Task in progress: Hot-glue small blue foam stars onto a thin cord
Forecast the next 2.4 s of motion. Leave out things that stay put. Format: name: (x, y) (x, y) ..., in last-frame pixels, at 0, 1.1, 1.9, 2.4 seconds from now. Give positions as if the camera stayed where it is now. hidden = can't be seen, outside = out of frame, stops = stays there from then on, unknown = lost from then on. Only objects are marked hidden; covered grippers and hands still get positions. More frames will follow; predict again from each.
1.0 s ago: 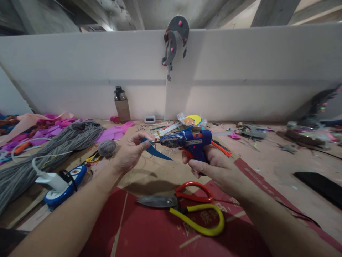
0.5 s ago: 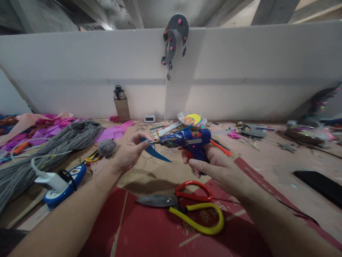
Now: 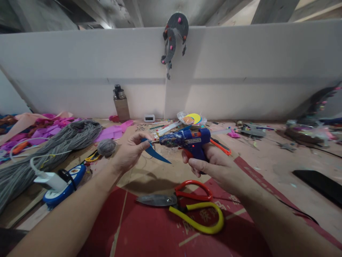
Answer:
blue foam crescent with thin cord: (153, 152) (152, 152) (146, 158) (146, 157)

